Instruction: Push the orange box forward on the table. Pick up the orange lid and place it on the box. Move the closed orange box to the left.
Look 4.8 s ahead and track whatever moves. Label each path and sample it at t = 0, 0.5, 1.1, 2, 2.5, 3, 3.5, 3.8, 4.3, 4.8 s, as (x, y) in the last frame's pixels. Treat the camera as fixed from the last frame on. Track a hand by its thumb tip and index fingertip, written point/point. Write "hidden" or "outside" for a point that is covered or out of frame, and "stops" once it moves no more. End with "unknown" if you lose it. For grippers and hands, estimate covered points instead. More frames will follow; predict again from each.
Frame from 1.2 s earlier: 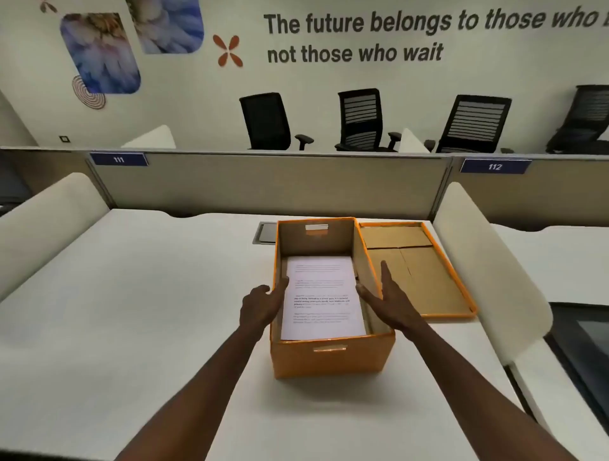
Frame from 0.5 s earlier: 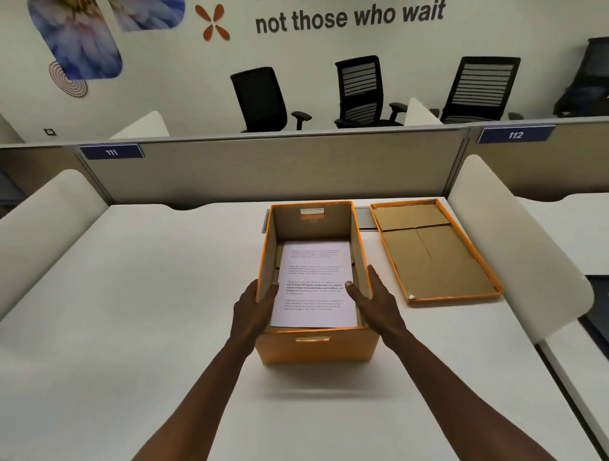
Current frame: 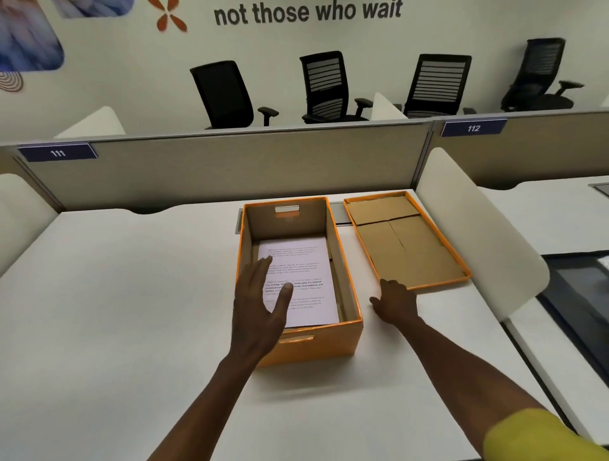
orange box lid: (403, 240) (410, 248) (401, 258) (461, 220) (359, 201) (298, 253) (292, 264) stops
left hand: (288, 285)/(270, 259) (368, 301)/(368, 281) (395, 267)/(381, 255) (403, 247)/(380, 218) (285, 224)/(267, 208) (250, 258)/(238, 240) (252, 275)/(233, 259) (254, 275)/(236, 258) (247, 267)/(230, 256) (249, 246)/(234, 235)
right hand: (372, 296)/(384, 286) (393, 285)/(395, 283) (424, 301)/(427, 292) (556, 113)/(551, 104) (450, 124)/(441, 130) (342, 250)/(350, 227) (330, 259)/(337, 237) (328, 257)/(337, 237) (326, 251)/(340, 233) (321, 242)/(334, 224)

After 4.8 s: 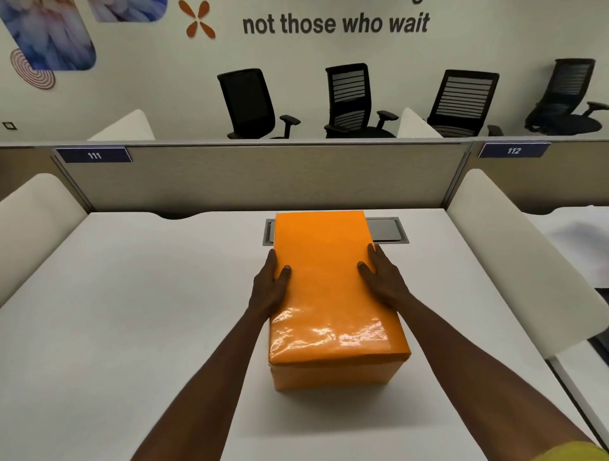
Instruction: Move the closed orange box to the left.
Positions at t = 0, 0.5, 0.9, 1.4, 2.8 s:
orange cardboard box: (336, 375) (336, 375) (334, 377) (343, 382) (17, 323)
orange box lid: (329, 281) (326, 282) (327, 285) (331, 288) (21, 244)
left hand: (288, 264)/(271, 250) (285, 310)/(267, 288) (290, 329)/(268, 302) (313, 368)/(270, 318) outside
right hand: (361, 263)/(374, 244) (381, 302)/(398, 285) (379, 326)/(399, 299) (377, 355)/(393, 320) (42, 292)/(98, 269)

